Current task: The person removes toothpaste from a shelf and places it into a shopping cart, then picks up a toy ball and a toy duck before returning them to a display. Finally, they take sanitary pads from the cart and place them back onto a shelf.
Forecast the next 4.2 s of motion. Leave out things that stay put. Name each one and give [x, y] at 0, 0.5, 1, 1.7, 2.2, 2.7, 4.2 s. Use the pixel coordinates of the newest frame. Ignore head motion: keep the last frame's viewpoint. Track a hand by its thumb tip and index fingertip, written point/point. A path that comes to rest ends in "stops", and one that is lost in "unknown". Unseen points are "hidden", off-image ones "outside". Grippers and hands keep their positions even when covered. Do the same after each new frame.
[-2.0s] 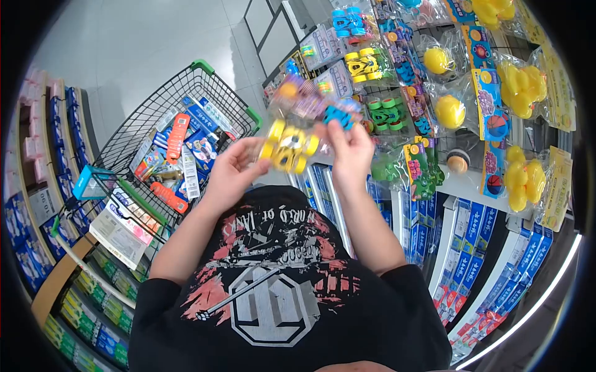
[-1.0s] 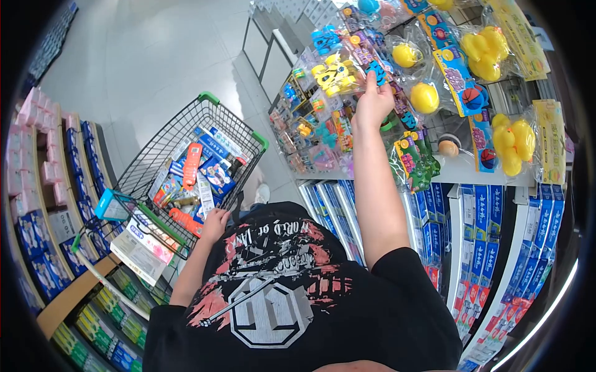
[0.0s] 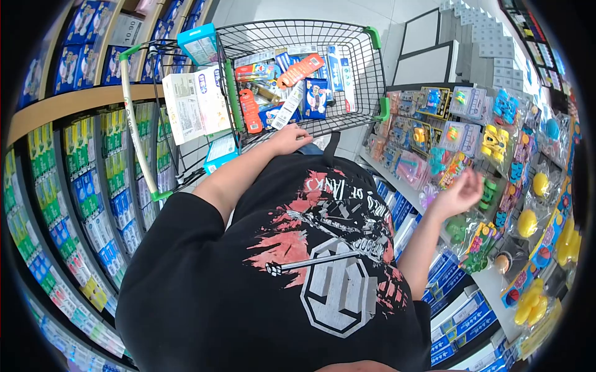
black wire shopping cart with green trim: [270, 88] [267, 91] [267, 91] [267, 91] [267, 91] [254, 98] [229, 200]
blue pack of sanitary pads: [316, 99] [316, 97] [319, 98] [385, 146] [345, 180] [376, 195] [287, 201]
blue pack of sanitary pads: [274, 115] [274, 115] [274, 115] [274, 115] [274, 115] [274, 115] [253, 193]
left hand: [309, 138]/[307, 137] [321, 108]/[304, 104] [327, 102]/[306, 100] [366, 151]/[376, 128] [183, 137]/[172, 128] [198, 201]/[189, 209] [240, 203]/[236, 204]
right hand: [465, 174]/[478, 174] [382, 207]/[385, 205] [361, 240]/[365, 236] [376, 181]/[420, 166] [353, 207]/[371, 191] [386, 224]/[388, 209] [293, 206]/[307, 190]

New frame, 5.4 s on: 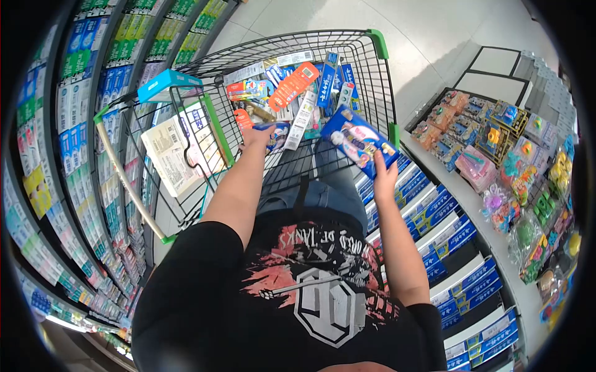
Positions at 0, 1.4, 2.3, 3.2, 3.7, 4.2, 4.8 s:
black wire shopping cart with green trim: [261, 116] [274, 104] [198, 129] stops
blue pack of sanitary pads: [359, 141] [440, 263] [495, 208] hidden hidden hidden hidden
blue pack of sanitary pads: [273, 135] [428, 216] [467, 158] outside hidden hidden hidden
left hand: [274, 129]/[250, 132] [386, 163]/[394, 139] [332, 167]/[347, 152] unknown
right hand: [377, 151]/[379, 147] [444, 294]/[449, 270] [508, 236]/[505, 207] unknown

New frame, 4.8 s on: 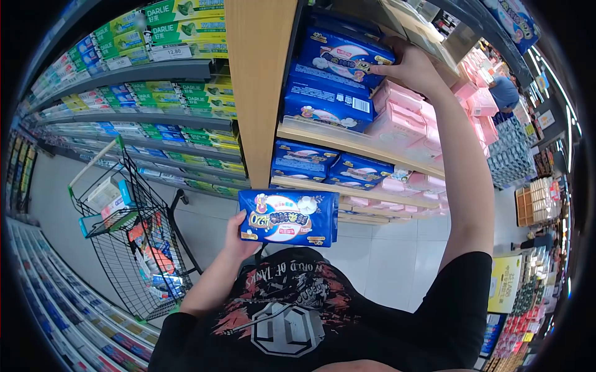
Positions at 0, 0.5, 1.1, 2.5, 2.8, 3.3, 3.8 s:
black wire shopping cart with green trim: [135, 237] [135, 237] [135, 237] [135, 237] [135, 237] [136, 249] [136, 251]
blue pack of sanitary pads: [288, 218] [319, 177] [357, 67] [324, 109] stops
left hand: [240, 212]/[265, 201] [287, 189]/[282, 160] [368, 87]/[376, 38] [244, 264]/[238, 256] [273, 346]/[275, 353] [175, 302]/[162, 304] [168, 310]/[168, 313]
right hand: [373, 69]/[382, 45] [389, 96]/[388, 69] [377, 90]/[387, 54] [347, 230]/[356, 229] [347, 242]/[354, 243] [298, 236]/[303, 239] [215, 247]/[217, 246]

